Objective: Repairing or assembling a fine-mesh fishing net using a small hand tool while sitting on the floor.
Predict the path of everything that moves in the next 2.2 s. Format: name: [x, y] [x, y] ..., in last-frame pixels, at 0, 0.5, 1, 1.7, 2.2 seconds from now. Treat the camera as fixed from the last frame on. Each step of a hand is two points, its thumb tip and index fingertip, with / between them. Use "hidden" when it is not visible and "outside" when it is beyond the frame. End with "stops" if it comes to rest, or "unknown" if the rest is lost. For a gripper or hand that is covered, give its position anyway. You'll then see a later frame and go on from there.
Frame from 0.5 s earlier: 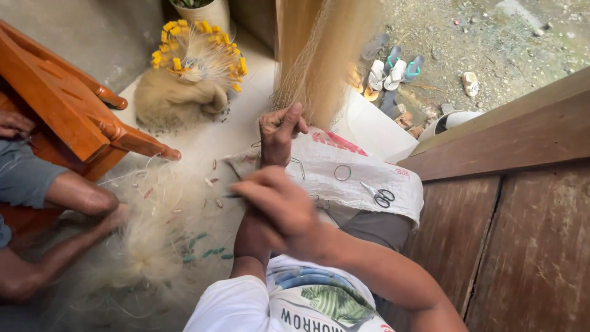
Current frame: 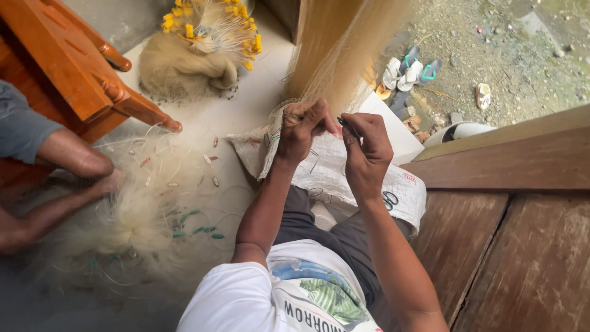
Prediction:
small dark netting tool: [347, 126] [337, 232] [294, 252] [397, 175] [398, 171]
left hand: [324, 102]/[337, 130] [321, 125]/[339, 126] [318, 119]/[328, 117] [319, 117]/[315, 113] [315, 114]/[315, 117]
right hand: [345, 125]/[341, 114] [370, 230]/[364, 216] [297, 250]/[285, 235] [387, 168]/[388, 159] [386, 164]/[385, 158]

